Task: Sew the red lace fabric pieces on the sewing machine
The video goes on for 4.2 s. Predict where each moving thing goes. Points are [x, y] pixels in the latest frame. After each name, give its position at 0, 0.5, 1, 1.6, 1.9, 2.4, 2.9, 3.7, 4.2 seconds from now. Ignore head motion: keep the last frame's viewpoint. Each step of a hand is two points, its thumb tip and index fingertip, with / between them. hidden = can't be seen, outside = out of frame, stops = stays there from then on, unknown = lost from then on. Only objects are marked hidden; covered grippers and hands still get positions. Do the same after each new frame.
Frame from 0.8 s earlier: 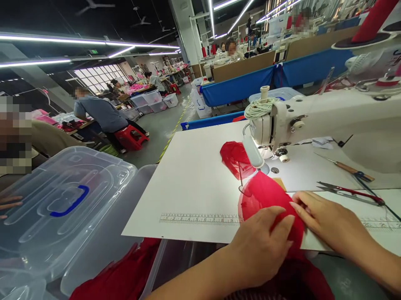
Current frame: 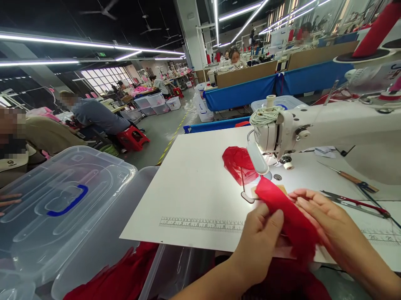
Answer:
red lace and mesh fabric piece: [289, 218] [289, 221] [284, 228] [289, 225] [288, 224] [293, 229] [277, 220] [282, 215] [279, 211]
left hand: [289, 211]/[288, 220] [279, 224]/[276, 233] [286, 202]/[271, 204] [283, 200]/[272, 206] [272, 209]/[267, 200] [284, 196]/[270, 208] [244, 183]/[249, 185] [256, 187]/[261, 191] [261, 190]/[260, 194]
right hand: [294, 199]/[287, 198] [300, 204]/[298, 205] [292, 215]/[283, 217] [293, 204]/[287, 197] [298, 205]/[289, 197] [276, 189]/[266, 193] [270, 192]/[256, 187] [281, 196]/[267, 185] [274, 189]/[264, 186]

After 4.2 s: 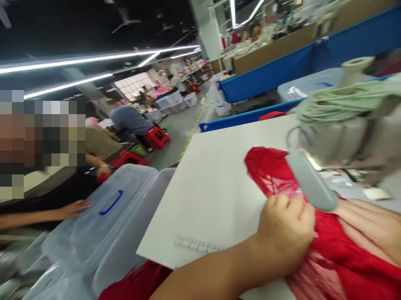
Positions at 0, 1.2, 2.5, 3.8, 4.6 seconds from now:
red lace and mesh fabric piece: [348, 258] [362, 284] [359, 278] [357, 267] [366, 269]
left hand: [310, 217]/[307, 221] [295, 207]/[307, 206] [292, 206]/[305, 209] [312, 217]/[308, 221] [380, 282]/[322, 208]
right hand: [333, 218]/[312, 208] [346, 210]/[317, 201] [346, 208]/[318, 203] [346, 215]/[324, 209] [360, 222]/[329, 217]

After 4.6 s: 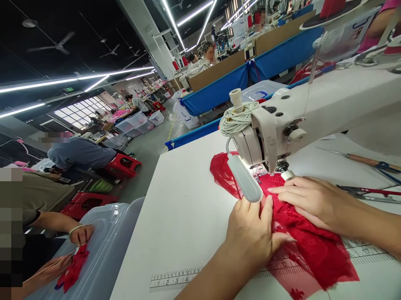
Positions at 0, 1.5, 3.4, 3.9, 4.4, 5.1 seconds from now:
red lace and mesh fabric piece: [304, 238] [304, 232] [263, 213] [274, 216] [289, 220] [274, 195]
left hand: [309, 246]/[271, 197] [299, 232]/[272, 198] [250, 193]/[235, 180] unknown
right hand: [294, 199]/[277, 203] [291, 194]/[273, 195] unknown

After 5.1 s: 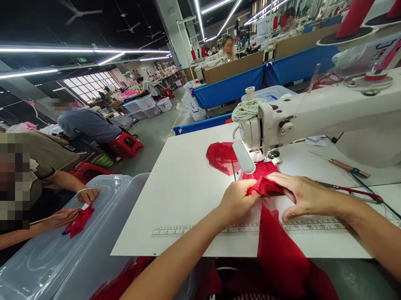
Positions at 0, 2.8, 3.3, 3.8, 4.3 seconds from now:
red lace and mesh fabric piece: [263, 179] [270, 169] stops
left hand: [258, 192]/[253, 199] [247, 174]/[249, 176] [249, 170]/[251, 171] [263, 177]/[258, 174] [260, 175]/[253, 176]
right hand: [276, 205]/[263, 189] [283, 171]/[288, 171] [285, 168]/[283, 165] [282, 162]/[286, 167] [284, 165]/[287, 168]

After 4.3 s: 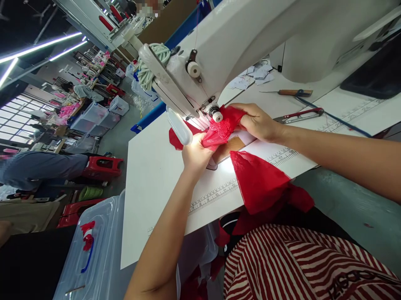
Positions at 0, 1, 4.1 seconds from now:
red lace and mesh fabric piece: [222, 127] [223, 137] [229, 154]
left hand: [219, 140]/[213, 144] [211, 148]/[210, 155] [209, 150]/[215, 144]

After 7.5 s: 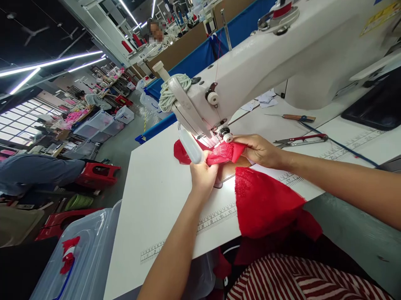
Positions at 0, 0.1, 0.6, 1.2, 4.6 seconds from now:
red lace and mesh fabric piece: [224, 153] [225, 152] [226, 153] [224, 153] [237, 171]
left hand: [215, 161]/[216, 164] [214, 161]/[216, 163] [220, 161]/[219, 165] [217, 160]/[215, 166] [216, 173]/[224, 160]

